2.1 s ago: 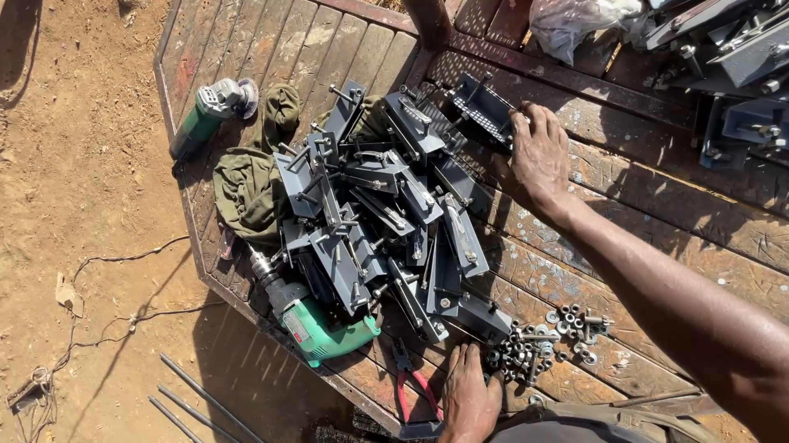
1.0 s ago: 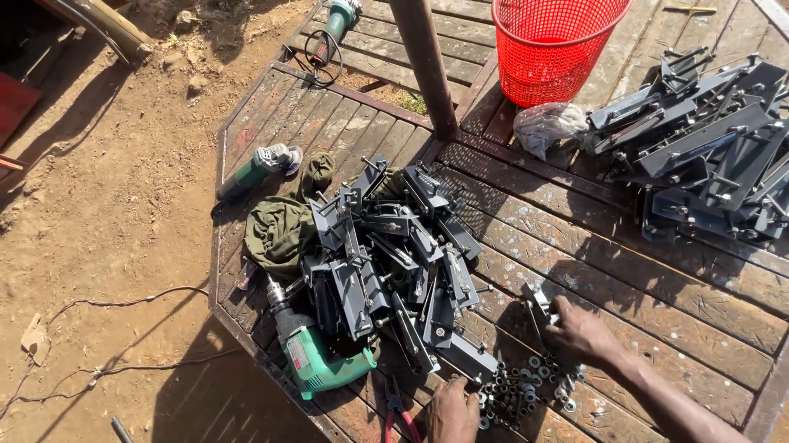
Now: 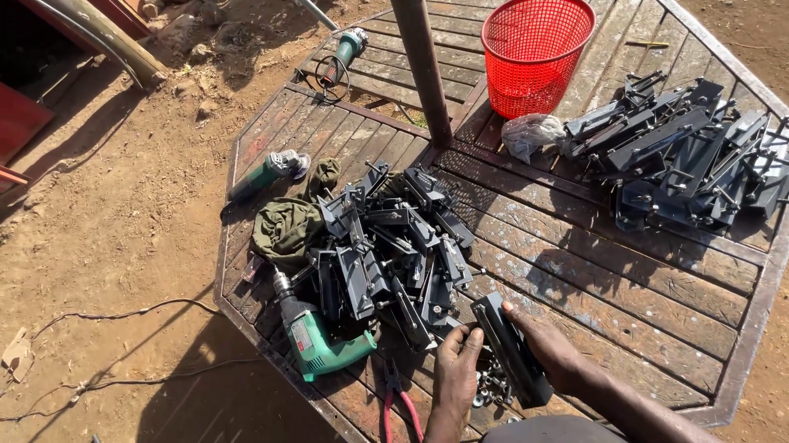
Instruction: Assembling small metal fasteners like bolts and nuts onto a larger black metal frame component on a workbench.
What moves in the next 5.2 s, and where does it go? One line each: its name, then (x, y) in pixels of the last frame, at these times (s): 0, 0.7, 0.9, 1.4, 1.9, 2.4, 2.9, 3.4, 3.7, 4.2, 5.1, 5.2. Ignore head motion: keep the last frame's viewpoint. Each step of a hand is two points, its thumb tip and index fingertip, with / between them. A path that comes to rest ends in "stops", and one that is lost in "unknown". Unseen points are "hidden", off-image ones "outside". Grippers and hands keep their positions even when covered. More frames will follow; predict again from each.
black metal bracket with bolts: (510, 349) (521, 358) (523, 357) (524, 361) (523, 358) (525, 358) (525, 356) (524, 357) (524, 356) (524, 357) (529, 341) (531, 342)
left hand: (479, 328)/(483, 330) (477, 325)/(484, 332) (485, 345)/(482, 327) (479, 329)/(484, 324) (482, 327)/(487, 335) (485, 330)/(488, 326) (494, 337)/(493, 323) (483, 322)/(488, 327) (492, 333)/(492, 324) (483, 320)/(487, 326) (493, 329)/(493, 336) (504, 340)/(507, 350)
right hand: (503, 305)/(488, 328) (521, 302)/(508, 340) (526, 307)/(510, 335) (524, 309)/(513, 341) (525, 308)/(513, 338) (527, 305)/(511, 334) (528, 304)/(513, 333) (526, 303)/(514, 336) (526, 304)/(514, 334) (526, 303)/(510, 331) (539, 292)/(523, 322) (540, 292)/(523, 321)

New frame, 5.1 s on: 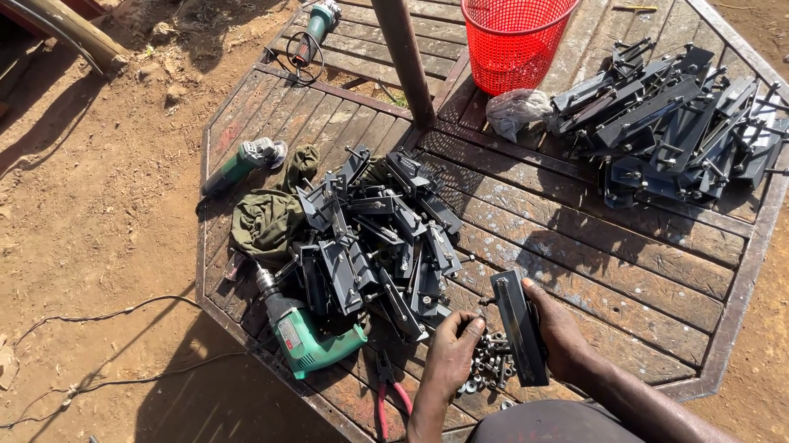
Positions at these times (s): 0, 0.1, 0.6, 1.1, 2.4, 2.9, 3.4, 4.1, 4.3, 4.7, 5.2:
left hand: (482, 319)/(483, 325) (493, 329)/(497, 339) (494, 353)/(499, 344) (500, 353)/(503, 342) (505, 344)/(508, 336) (503, 346)/(506, 342) (506, 348)/(509, 351) (506, 344)/(509, 346) (505, 357)/(509, 349) (499, 347)/(501, 352) (503, 357)/(505, 350)

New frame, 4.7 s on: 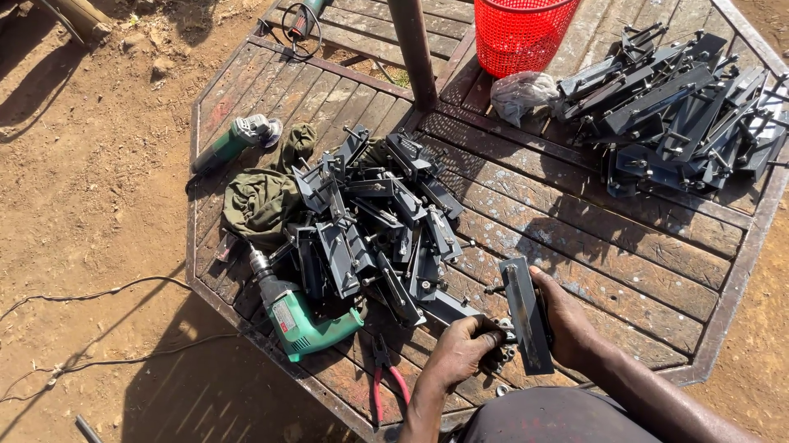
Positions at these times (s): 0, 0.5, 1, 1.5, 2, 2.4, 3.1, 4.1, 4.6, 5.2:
left hand: (500, 333)/(502, 338) (504, 344)/(506, 336) (507, 346)/(503, 337) (507, 345)/(508, 337) (507, 338)/(511, 338) (510, 332)/(514, 330) (501, 348)/(515, 342) (511, 339)/(513, 334) (504, 349)/(513, 346) (473, 325)/(484, 315)
right hand: (532, 266)/(518, 293) (536, 266)/(520, 290) (535, 266)/(520, 295) (534, 268)/(523, 297) (532, 269)/(520, 297) (537, 267)/(519, 296) (534, 268)/(523, 298) (545, 265)/(528, 293) (548, 268)/(531, 299) (551, 266)/(535, 292)

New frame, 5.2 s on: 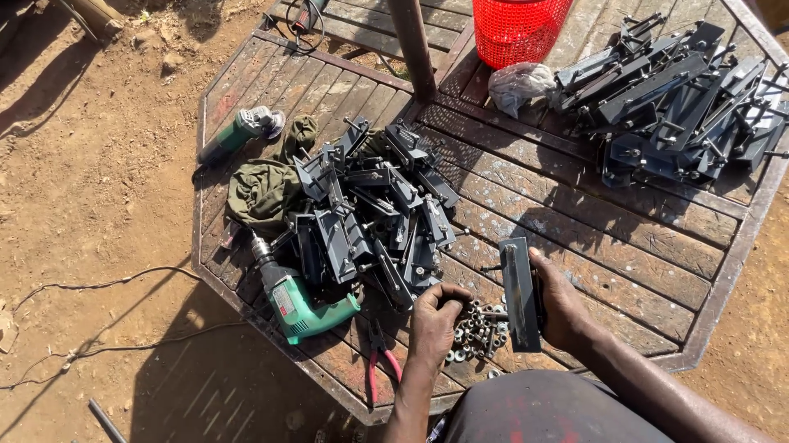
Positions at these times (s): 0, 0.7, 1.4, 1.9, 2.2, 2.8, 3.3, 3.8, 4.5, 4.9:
black metal bracket with bolts: (520, 295) (534, 296) (529, 307) (515, 315) (513, 316) (512, 321) (513, 320) (511, 316) (528, 269) (526, 274)
small steel nut: hidden (467, 300) (490, 263) (478, 280) (476, 279) (477, 298) (478, 288) (479, 283) (509, 240) (510, 244)
left hand: (459, 305)/(469, 296) (455, 305)/(463, 295) (482, 263)/(484, 260) (471, 281)/(464, 280) (470, 282)/(466, 277) (472, 301)/(479, 293) (474, 289)/(477, 281) (472, 279)/(471, 270) (511, 316)/(507, 306) (507, 314)/(502, 314)
right hand: (534, 248)/(519, 273) (542, 239)/(530, 289) (534, 249)/(497, 296) (515, 263)/(478, 277) (511, 266)/(483, 313) (507, 269)/(493, 323) (510, 267)/(496, 323) (505, 272)/(495, 314) (552, 213)/(506, 251) (556, 221)/(504, 257)

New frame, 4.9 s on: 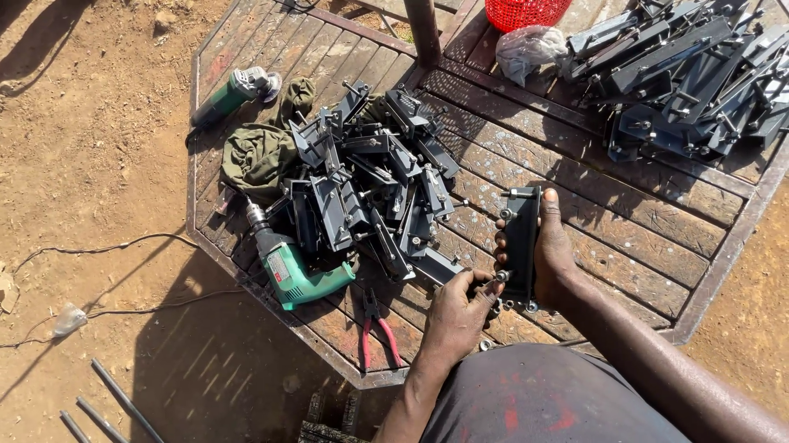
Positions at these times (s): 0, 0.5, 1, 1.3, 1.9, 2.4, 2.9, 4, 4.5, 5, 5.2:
black metal bracket with bolts: (519, 245) (519, 245) (524, 242) (528, 242) (526, 244) (526, 244) (527, 249) (546, 257) (593, 49) (567, 39) (567, 39)
small steel nut: (505, 214) (514, 215) (520, 213) (525, 214) (522, 216) (522, 217) (519, 217) hidden hidden hidden hidden
left hand: (497, 283)/(493, 284) (480, 303)/(506, 298) (475, 299)/(501, 275) (470, 295)/(495, 289) (474, 293)/(496, 265) (479, 299)/(503, 281) (480, 304)/(506, 298) (461, 289)/(474, 286) (453, 289)/(466, 284) (416, 281)/(419, 272) (403, 278)/(400, 263)
right hand: (553, 190)/(498, 227) (562, 191)/(505, 228) (569, 190)/(509, 223) (574, 190)/(510, 224) (574, 194)/(510, 226) (577, 194)/(515, 225) (572, 193)/(518, 228) (581, 204)/(544, 227) (636, 76)/(620, 73) (547, 272)/(548, 264) (512, 269)/(510, 259)

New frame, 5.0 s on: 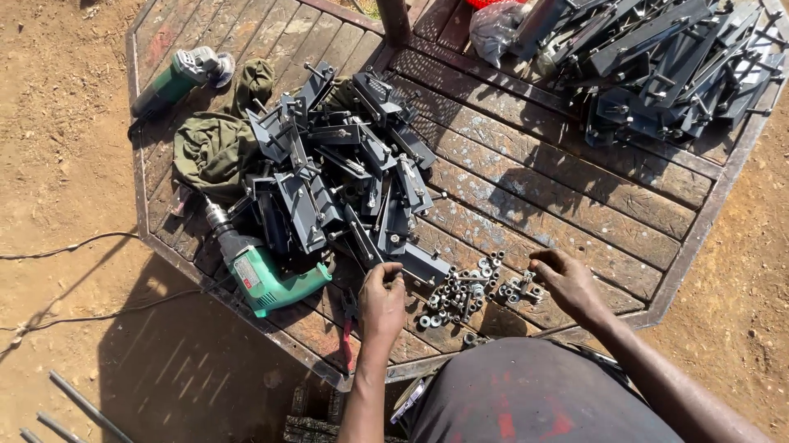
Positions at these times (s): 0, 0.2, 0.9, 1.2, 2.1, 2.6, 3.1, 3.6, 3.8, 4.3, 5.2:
black metal bracket with bolts: (414, 186) (414, 186) (424, 189) (437, 190) (497, 304) (500, 323) (494, 315) (496, 319) (501, 313) (497, 321) (505, 311)
small steel nut: (398, 276) (387, 271) (373, 263) (380, 260) (458, 271) (459, 312) (449, 290) (459, 295) (461, 274) (462, 298) (474, 297)
left hand: (399, 281)/(402, 271) (385, 277)/(380, 261) (385, 271)/(378, 255) (384, 270)/(379, 257) (454, 271)/(464, 261) (456, 303)/(461, 299) (440, 293)/(440, 288) (442, 301)/(460, 291) (455, 277)/(458, 275) (448, 290)/(460, 294) (468, 287)/(477, 283)
right hand: (532, 262)/(531, 254) (496, 261)/(494, 251) (417, 184)/(429, 183) (440, 188)/(442, 185) (490, 236)/(485, 283) (496, 262)/(490, 295) (489, 259)/(480, 284) (494, 258)/(480, 295) (493, 249)/(485, 290) (490, 262)/(487, 305) (507, 254)/(487, 282)

